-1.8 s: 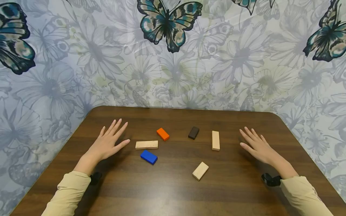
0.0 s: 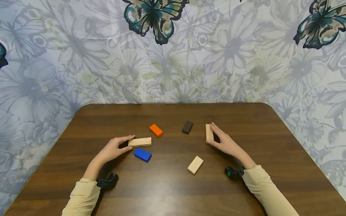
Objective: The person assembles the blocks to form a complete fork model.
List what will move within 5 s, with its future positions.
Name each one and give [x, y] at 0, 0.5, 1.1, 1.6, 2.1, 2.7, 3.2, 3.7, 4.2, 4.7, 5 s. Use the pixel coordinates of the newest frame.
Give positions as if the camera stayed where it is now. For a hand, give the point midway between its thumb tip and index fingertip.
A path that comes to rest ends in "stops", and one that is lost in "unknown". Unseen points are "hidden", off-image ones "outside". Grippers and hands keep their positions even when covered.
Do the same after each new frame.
long light wooden block: [209, 133] [209, 133] [210, 133] [211, 130] [194, 135] [181, 148] [180, 151] stops
right hand: [204, 133] [205, 131] [205, 133] [206, 129] [189, 135] [175, 148] [175, 150] [175, 150] [175, 150] [179, 151] [179, 155]

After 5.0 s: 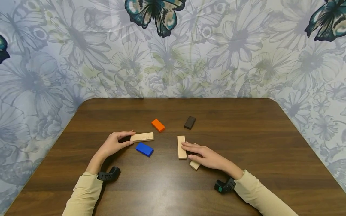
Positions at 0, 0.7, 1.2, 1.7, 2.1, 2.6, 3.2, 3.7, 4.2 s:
long light wooden block: [142, 137] [143, 131] [174, 126] [181, 130] [181, 129] [180, 129] [180, 132] stops
left hand: [130, 138] [131, 132] [161, 126] [169, 129] [169, 128] [169, 129] [169, 132] stops

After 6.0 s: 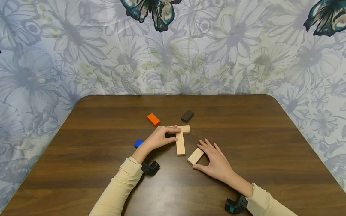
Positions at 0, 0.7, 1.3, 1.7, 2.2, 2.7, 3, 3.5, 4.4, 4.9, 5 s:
short light wooden block: [196, 156] [195, 155] [193, 155] [194, 154] [194, 156] [188, 163] [184, 162] [181, 163] stops
right hand: [191, 155] [189, 152] [187, 150] [189, 150] [189, 155] [182, 162] [178, 162] [175, 163] [176, 161] [187, 132] [189, 126]

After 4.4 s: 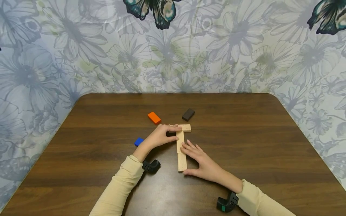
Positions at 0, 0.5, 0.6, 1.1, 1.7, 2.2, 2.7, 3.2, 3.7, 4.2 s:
right hand: [177, 160] [188, 131] [190, 124] [185, 114] [184, 114] [184, 114] [185, 113] [188, 116] stops

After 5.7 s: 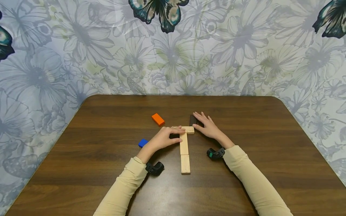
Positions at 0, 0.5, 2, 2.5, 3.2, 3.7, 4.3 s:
right hand: [189, 119] [193, 119] [180, 150] [180, 151] unknown

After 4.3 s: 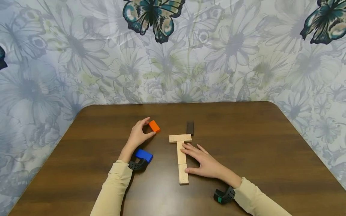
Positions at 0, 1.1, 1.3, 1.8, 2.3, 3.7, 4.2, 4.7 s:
orange block: [155, 127] [153, 125] [158, 122] [183, 117] [182, 124] [179, 127] stops
left hand: [148, 124] [147, 124] [151, 121] [176, 116] [174, 123] [174, 125] stops

